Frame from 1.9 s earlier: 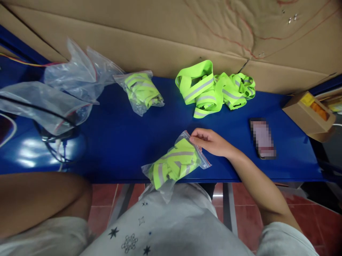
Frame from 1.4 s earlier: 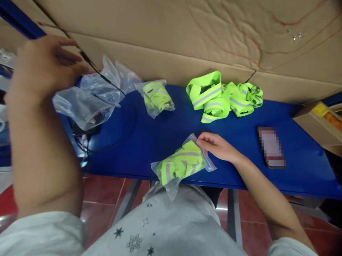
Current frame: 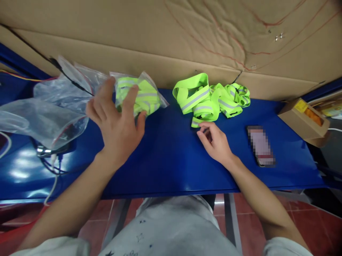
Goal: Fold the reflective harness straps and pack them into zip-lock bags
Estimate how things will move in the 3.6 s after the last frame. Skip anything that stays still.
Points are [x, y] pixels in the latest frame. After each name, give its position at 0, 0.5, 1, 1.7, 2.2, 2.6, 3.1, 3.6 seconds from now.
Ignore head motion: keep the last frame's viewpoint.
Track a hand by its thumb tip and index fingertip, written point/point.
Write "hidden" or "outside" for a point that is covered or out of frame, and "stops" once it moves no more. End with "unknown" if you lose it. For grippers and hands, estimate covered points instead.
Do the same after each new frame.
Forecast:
zip-lock bag with folded neon harness: [143, 98] [132, 119] stops
neon reflective harness with black buckle: [197, 100] [193, 97] [207, 87] [189, 134] [182, 134] [178, 143] [175, 136] [170, 152]
left hand: [148, 116]/[136, 89] [175, 138]/[181, 133] [174, 129]/[175, 121] [166, 126]/[174, 117] [177, 158]/[179, 153] [148, 167]/[158, 154] [180, 157]/[184, 148] [194, 128]/[197, 120]
right hand: [199, 132]/[199, 126] [197, 110]/[190, 92] [219, 73]/[210, 66] [203, 130]/[196, 125] [191, 144]/[188, 130] [210, 133]/[207, 123] [197, 136]/[201, 123] [204, 138]/[200, 115]

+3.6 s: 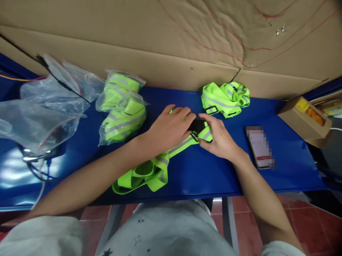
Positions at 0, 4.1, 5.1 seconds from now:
neon reflective harness with black buckle: [163, 156] hidden [183, 144]

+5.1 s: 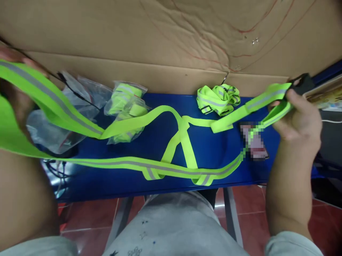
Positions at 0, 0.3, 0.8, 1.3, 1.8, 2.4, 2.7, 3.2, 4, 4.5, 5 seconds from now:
neon reflective harness with black buckle: [182, 141] [180, 140] [179, 141] [180, 142] [179, 144] [188, 143] [189, 143] [194, 148] [189, 150] [188, 152] [185, 148]
right hand: [284, 93]/[291, 87] [242, 108]/[241, 92] [205, 131]/[191, 116] [207, 130]/[191, 115] [203, 130]/[190, 113] [210, 127]/[218, 110] [213, 135]/[196, 121] [204, 132]/[203, 134] [193, 134]/[186, 130] [199, 128]/[195, 120] [196, 122]/[196, 122]

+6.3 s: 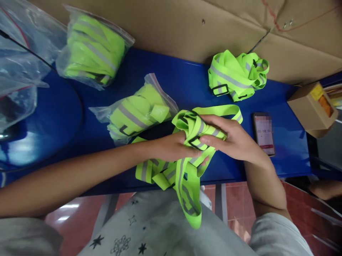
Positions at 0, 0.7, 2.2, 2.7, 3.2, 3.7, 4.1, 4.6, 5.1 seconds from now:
neon reflective harness with black buckle: [190, 149] [216, 136] [198, 128] [223, 126] [209, 138] [210, 142] [202, 142] [204, 142] [213, 140]
left hand: [208, 157]/[209, 159] [214, 180]/[223, 148] unknown
right hand: [199, 141]/[194, 117] [252, 106]/[243, 84] [255, 86]/[239, 84] [276, 103]/[265, 81] [231, 104]/[215, 99] [230, 104]/[222, 96] [222, 107]/[211, 108] [217, 116]/[219, 100] [224, 118]/[228, 98]

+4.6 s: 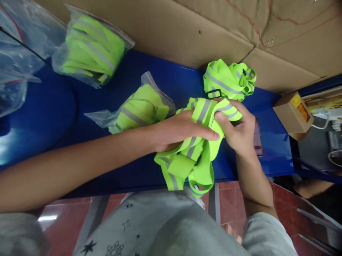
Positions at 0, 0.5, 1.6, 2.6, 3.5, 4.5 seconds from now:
neon reflective harness with black buckle: [199, 141] [207, 139] [208, 129] [217, 130] [220, 118] [213, 121]
left hand: [222, 141]/[221, 129] [236, 156]/[228, 142] [214, 146]/[215, 147] [243, 163]/[230, 146] [217, 155]/[211, 139] [219, 144]/[213, 131]
right hand: [211, 117]/[213, 103] [218, 119]/[221, 101] [224, 105]/[222, 109] [219, 121]/[219, 104] [232, 109]/[226, 110] [221, 116]/[223, 110]

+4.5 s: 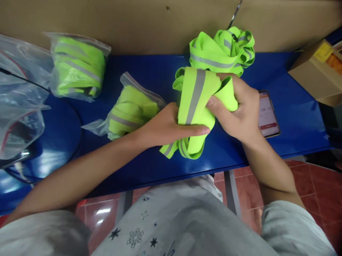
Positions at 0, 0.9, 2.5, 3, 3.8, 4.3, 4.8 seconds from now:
neon reflective harness with black buckle: [199, 107] [190, 110] [193, 114] [191, 107] [217, 83] [214, 101] [204, 108]
left hand: [211, 130]/[205, 117] [204, 132]/[209, 117] [198, 139]/[209, 119] [191, 139]/[204, 134] [201, 127]/[202, 109] [209, 134]/[205, 139] [210, 135]/[195, 110]
right hand: [202, 98]/[208, 90] [189, 122]/[181, 87] [188, 128]/[184, 90] [184, 118]/[181, 89] [218, 86]/[223, 65] [214, 83]/[205, 81] unknown

